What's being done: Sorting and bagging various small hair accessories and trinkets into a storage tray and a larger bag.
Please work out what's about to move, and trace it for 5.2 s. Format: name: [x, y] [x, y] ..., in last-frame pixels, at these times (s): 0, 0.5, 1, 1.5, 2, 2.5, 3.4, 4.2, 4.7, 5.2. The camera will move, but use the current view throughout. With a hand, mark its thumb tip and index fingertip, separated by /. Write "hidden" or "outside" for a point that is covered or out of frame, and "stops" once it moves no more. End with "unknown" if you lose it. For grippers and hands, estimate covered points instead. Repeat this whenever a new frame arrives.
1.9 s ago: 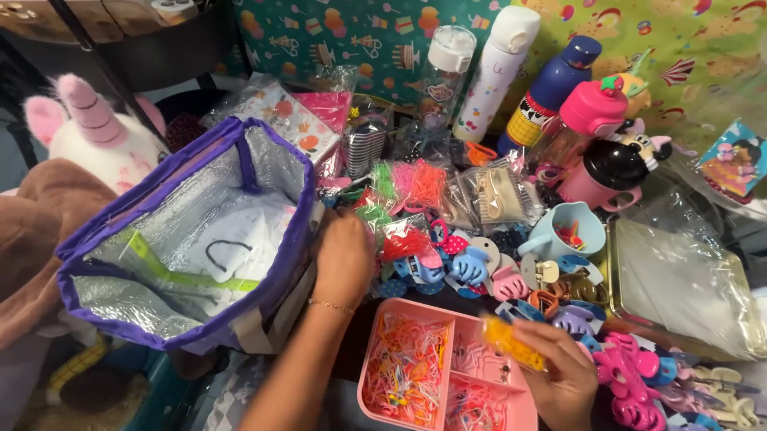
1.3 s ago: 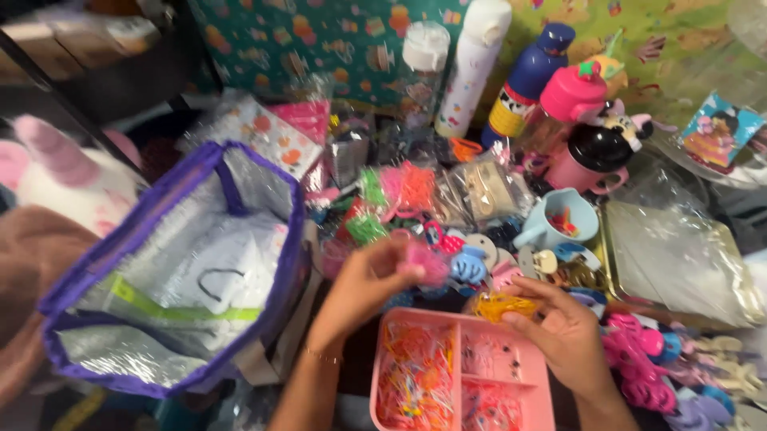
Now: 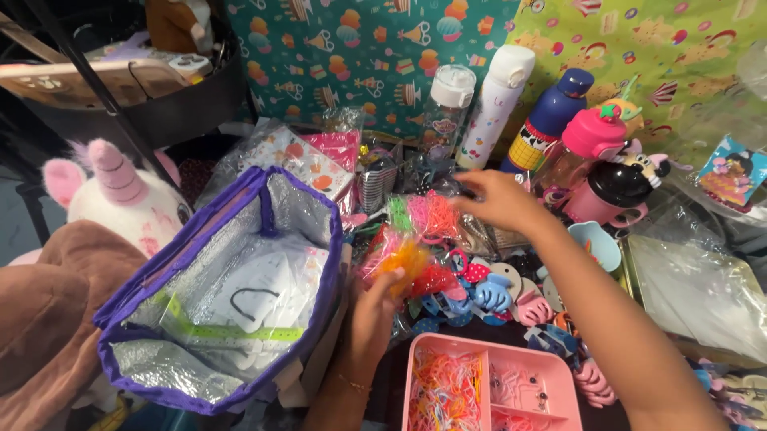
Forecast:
bag of yellow rubber bands: [405, 263] [412, 307] [415, 326] [414, 326] [415, 329] [413, 330] [406, 327] [407, 320] [410, 324] [409, 313]
bag of light pink rubber bands: [376, 260] [390, 265] [388, 279] [391, 283] [389, 283] [388, 280] [378, 279] [382, 273] [385, 277] [404, 269]
bag of orange rubber bands: [441, 215] [467, 201] [447, 189] [400, 160] [400, 160] [400, 160] [400, 160] [400, 160] [400, 160] [460, 176]
striped packet of black hairpins: [376, 183] [376, 183] [376, 183] [397, 108] [309, 137] [265, 323] stops
clear bag of gray-blue combs: [431, 174] [431, 174] hidden hidden hidden hidden [440, 167] [438, 132] [473, 238] [473, 238]
orange hair clip: [485, 180] [485, 180] [485, 180] [485, 180] [485, 180] hidden hidden hidden [495, 159] hidden
left hand: [405, 271]/[405, 243] [399, 273]/[389, 255] [416, 275]/[402, 258] [421, 279]/[408, 262] [423, 281]/[408, 262] [421, 279]/[408, 263] [408, 275]/[394, 260] [409, 272]/[393, 258] [409, 274]/[397, 260] [400, 270]/[415, 267]
right hand: [447, 203]/[452, 177] [476, 208]/[486, 201] [389, 194]/[366, 148] [410, 111]/[418, 87] [329, 148]/[300, 107] [315, 149]/[311, 115] [467, 179]/[484, 179] [465, 146]/[465, 135] [498, 171]/[512, 164] [481, 190]/[473, 173]

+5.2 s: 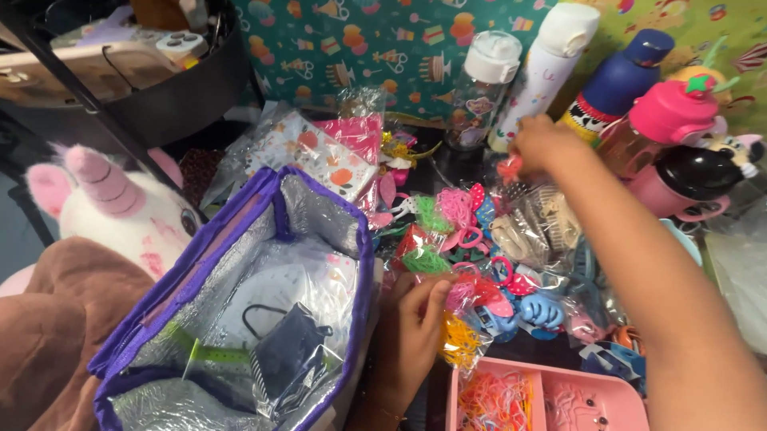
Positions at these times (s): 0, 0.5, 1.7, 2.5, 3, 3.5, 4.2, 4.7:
bag of yellow rubber bands: [459, 339] [455, 322] [454, 295] [482, 151] stops
bag of light pink rubber bands: [455, 293] [455, 285] [426, 181] stops
bag of orange rubber bands: [509, 169] [451, 153] [451, 153] [451, 153] [451, 153] hidden hidden hidden
bag of bright pink rubber bands: [454, 206] [454, 206] [454, 206] [456, 204] [471, 127] [464, 153] [460, 158] [467, 157]
left hand: [442, 283]/[457, 276] [469, 322]/[451, 259] [449, 285]/[434, 268] [451, 289]/[423, 254] stops
right hand: [521, 178]/[511, 157] [477, 148]/[490, 133] [471, 300]/[436, 269] [456, 199]/[447, 196] [459, 148]/[464, 121] [470, 152]/[498, 138] [447, 171]/[471, 143] [455, 172]/[464, 143]

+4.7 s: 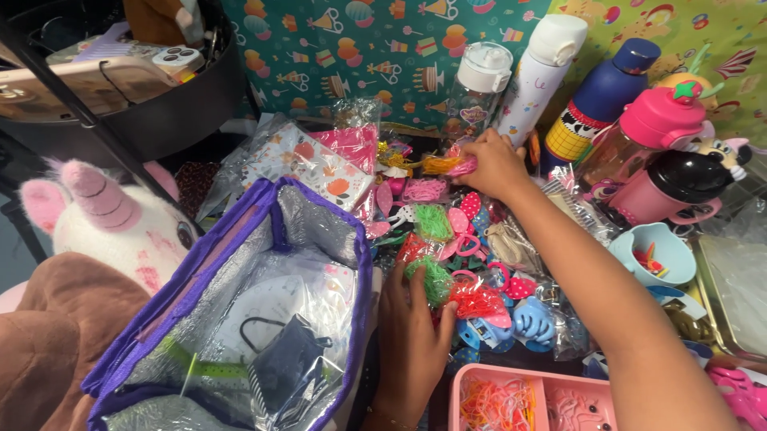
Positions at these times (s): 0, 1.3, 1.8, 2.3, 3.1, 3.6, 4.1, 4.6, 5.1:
bag of yellow rubber bands: [439, 165] [453, 158] [452, 161] hidden hidden hidden hidden hidden hidden
bag of light pink rubber bands: [423, 190] [423, 190] [423, 190] [423, 190] [423, 190] [434, 186] [444, 171] [429, 188] [436, 191]
left hand: [450, 303]/[424, 268] [457, 301]/[431, 267] [456, 301]/[432, 269] [457, 303]/[432, 268] [454, 308]/[427, 271] [457, 308]/[433, 274] [450, 303]/[417, 265] [452, 301]/[423, 263] [436, 295]/[433, 268]
right hand: [452, 181]/[460, 153] [449, 178]/[463, 146] [437, 181]/[458, 153] [434, 172]/[431, 165] [434, 174]/[452, 169] [440, 201]/[456, 187] [466, 175]/[477, 167] [427, 203]/[435, 169] [437, 179]/[453, 154]

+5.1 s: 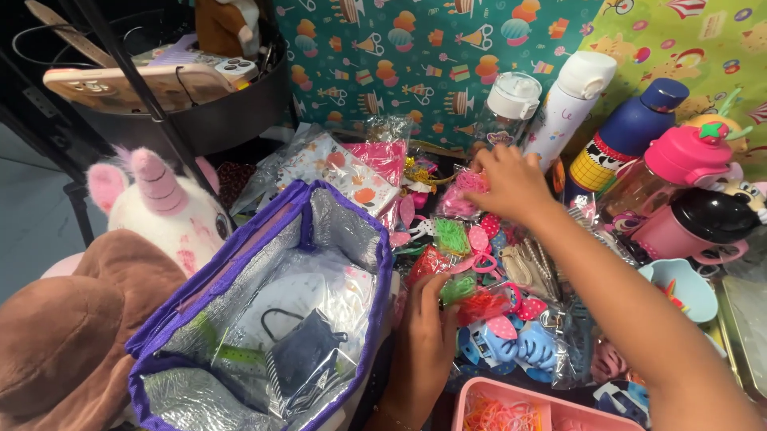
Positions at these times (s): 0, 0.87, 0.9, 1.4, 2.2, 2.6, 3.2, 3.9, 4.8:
bag of bright pink rubber bands: [471, 183] [473, 185] [473, 185] [473, 185] [473, 185] [479, 185] [489, 178] stops
bag of red rubber bands: [482, 305] [512, 165] [515, 162] [526, 181] [478, 172] [486, 176] hidden hidden hidden
bag of green rubber bands: [451, 236] [451, 236] [456, 238] [463, 226] [475, 205] stops
left hand: [450, 303]/[449, 277] [473, 272]/[461, 238] [475, 258]/[464, 226] [452, 178]/[455, 179] [443, 168]/[440, 168] [455, 175]/[446, 168] [465, 175]/[474, 162] [460, 189]/[474, 183] [541, 171]/[556, 140]
right hand: [459, 195]/[476, 173] [535, 173]/[538, 173] [539, 170]/[542, 170] [553, 187]/[550, 180] [491, 194]/[492, 193] [491, 200]/[500, 206] [512, 199]/[524, 182] [516, 203]/[518, 201] [459, 239]/[460, 233]

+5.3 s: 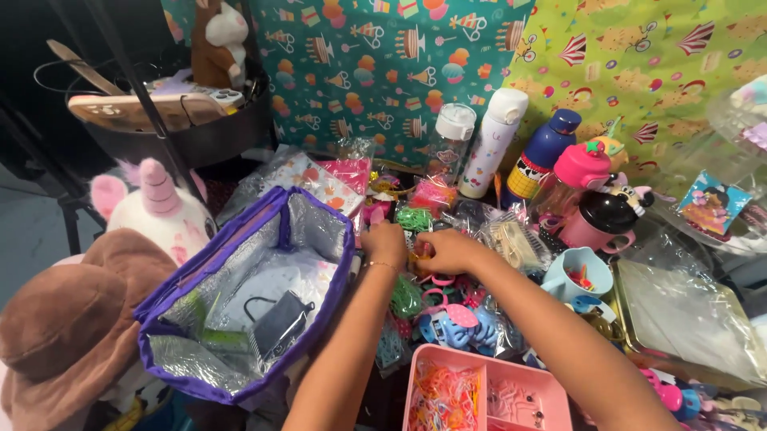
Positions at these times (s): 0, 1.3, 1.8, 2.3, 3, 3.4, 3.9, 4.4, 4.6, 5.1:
bag of green rubber bands: [406, 297] [406, 297] [406, 297] [406, 297] [406, 297] [406, 297] [413, 301] [421, 306] [437, 267] [432, 230]
small bag of golden rubber bands: [418, 255] [413, 218] [426, 225] [442, 233] stops
left hand: [393, 242]/[394, 240] [400, 228]/[406, 234] [407, 226]/[411, 234] [392, 235]/[391, 229] [401, 233]/[407, 235] [416, 224]/[415, 233] [424, 290]/[419, 308] [412, 299]/[381, 265] [405, 264]/[399, 230] [393, 218]/[411, 217]
right hand: [415, 266]/[418, 256] [419, 220]/[422, 205] [675, 426]/[669, 331] outside/[760, 421] outside/[735, 387] [716, 396]/[703, 362] [614, 363]/[593, 338] [587, 350]/[568, 331] [582, 347]/[564, 327] [576, 344]/[560, 326]

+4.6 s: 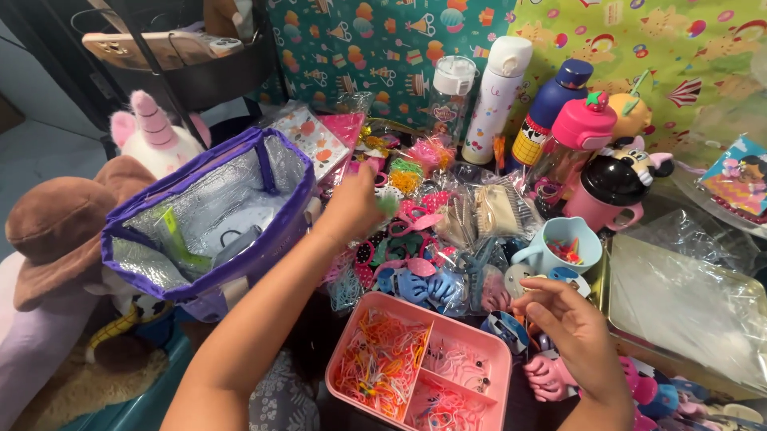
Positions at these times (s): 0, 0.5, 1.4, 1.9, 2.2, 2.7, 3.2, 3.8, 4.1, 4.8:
bag of green rubber bands: [386, 205] [405, 177] [394, 176] stops
bag of pink rubber bands: [339, 266] [339, 266] [339, 266] hidden hidden hidden hidden [380, 177] [398, 182] [375, 190]
left hand: [377, 210]/[376, 176] [385, 172]/[405, 173] [364, 232]/[362, 208] [383, 169]/[393, 166] [392, 176]/[397, 174] [380, 158]/[393, 156] [351, 223]/[360, 202] [358, 167]/[377, 156] [374, 176]/[380, 172] [359, 269]/[358, 266]
right hand: [532, 305]/[522, 285] [526, 301]/[515, 283] [524, 299]/[515, 281] [521, 297]/[512, 279] [522, 295]/[512, 280] [529, 301]/[521, 282] [526, 298]/[517, 278] stops

